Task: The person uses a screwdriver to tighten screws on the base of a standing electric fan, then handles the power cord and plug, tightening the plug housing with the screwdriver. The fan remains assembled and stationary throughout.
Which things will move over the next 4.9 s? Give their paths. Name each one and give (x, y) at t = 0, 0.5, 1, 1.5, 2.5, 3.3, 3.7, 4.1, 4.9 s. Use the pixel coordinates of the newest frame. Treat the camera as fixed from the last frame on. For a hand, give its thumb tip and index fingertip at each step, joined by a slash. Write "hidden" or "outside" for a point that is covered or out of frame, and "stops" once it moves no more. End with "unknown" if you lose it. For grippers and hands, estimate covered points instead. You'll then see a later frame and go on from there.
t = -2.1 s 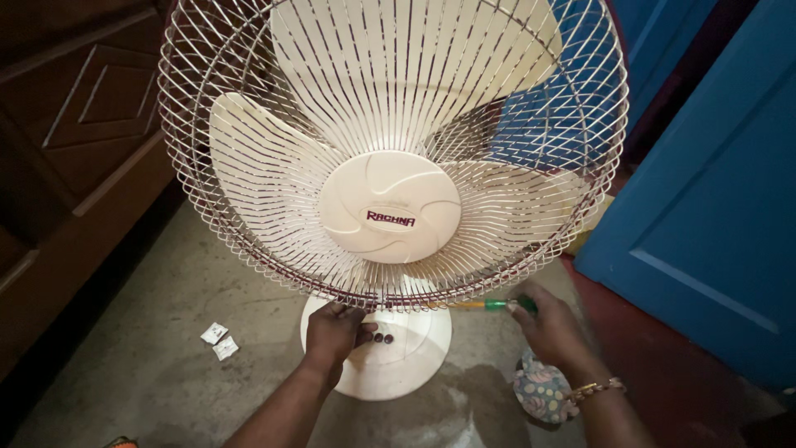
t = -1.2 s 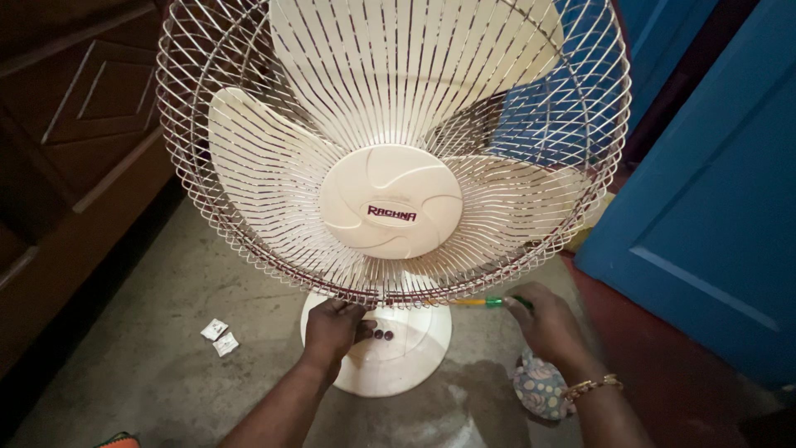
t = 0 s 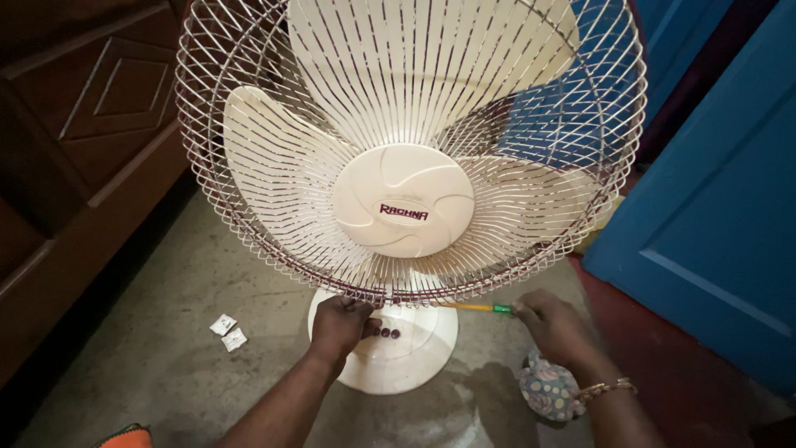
right hand: (514, 307)/(519, 307) (511, 317)/(515, 304) (511, 318)/(519, 302) (510, 314)/(518, 301) (511, 305)/(514, 296) (515, 306)/(519, 299) (515, 306)/(517, 304) (509, 304)/(512, 305) (499, 306)/(502, 298)

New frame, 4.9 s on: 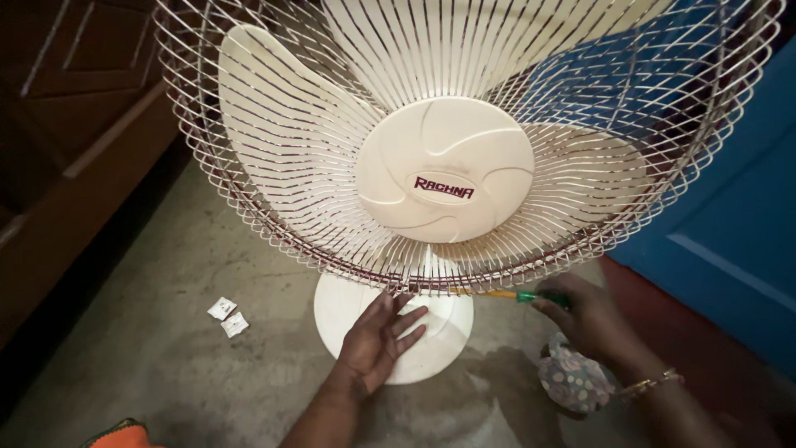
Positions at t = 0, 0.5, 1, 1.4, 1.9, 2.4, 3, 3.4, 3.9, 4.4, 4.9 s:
left hand: (387, 298)/(400, 290) (388, 295)/(415, 304) (386, 293)/(419, 310) stops
right hand: (538, 305)/(540, 294) (543, 308)/(548, 299) (546, 309)/(544, 303) (545, 311)/(545, 302) (548, 313)/(550, 303) (550, 307)/(548, 299) (548, 307)/(557, 297) (550, 308)/(561, 298) (551, 310)/(562, 305) (549, 308)/(551, 298) (543, 307)/(546, 298)

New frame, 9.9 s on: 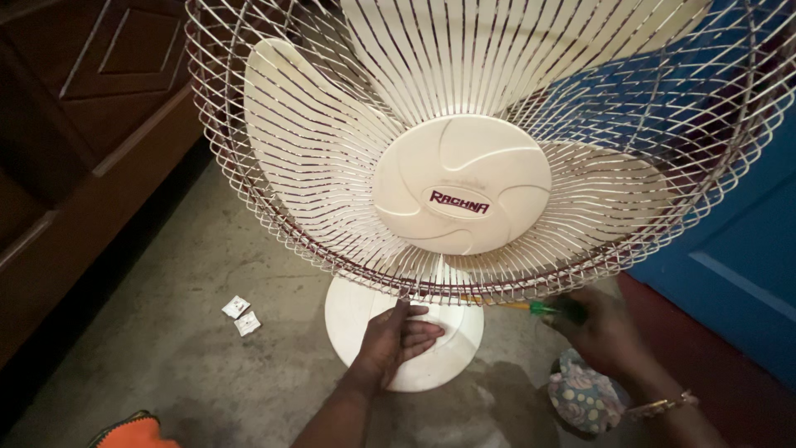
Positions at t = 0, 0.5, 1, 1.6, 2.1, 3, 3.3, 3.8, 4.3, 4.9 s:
left hand: (401, 297)/(425, 313) (400, 296)/(424, 313) (399, 296)/(424, 313) (400, 295)/(423, 311) (400, 295)/(422, 312) (401, 294)/(425, 311) (405, 299)/(421, 305) (405, 301)/(406, 300) (414, 305)/(413, 298) (415, 307)/(413, 290)

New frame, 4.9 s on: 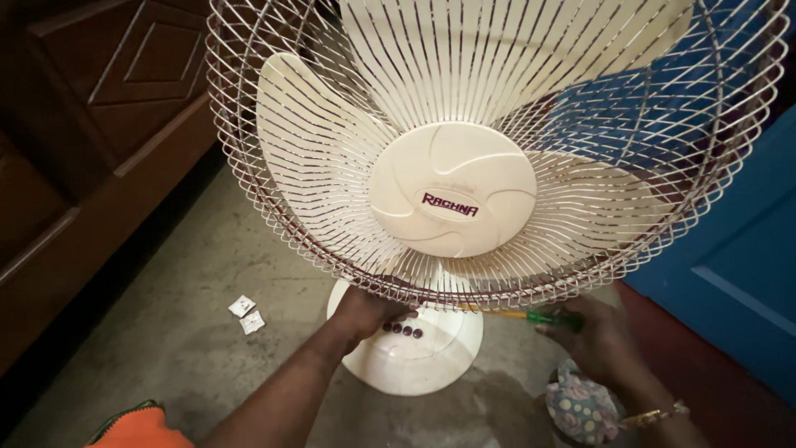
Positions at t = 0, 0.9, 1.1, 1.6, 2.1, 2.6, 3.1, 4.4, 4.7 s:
green-handled screwdriver with yellow shaft: (510, 314) (506, 321) (505, 319) (505, 323) (509, 314) (509, 316) (507, 326) (510, 327) (514, 336)
left hand: (409, 307)/(408, 292) (408, 303)/(410, 296) (408, 304)/(407, 297) (408, 301)/(409, 292) (408, 300)/(411, 297) (410, 307)/(413, 297) (409, 307)/(411, 299) (395, 313)/(390, 285) (180, 161)/(228, 149)
right hand: (539, 329)/(544, 313) (529, 328)/(533, 323) (531, 339)/(533, 320) (530, 331)/(531, 333) (532, 320)/(538, 313) (532, 330)/(537, 314) (531, 348)/(533, 322) (520, 344)/(523, 331) (527, 354)/(534, 345)

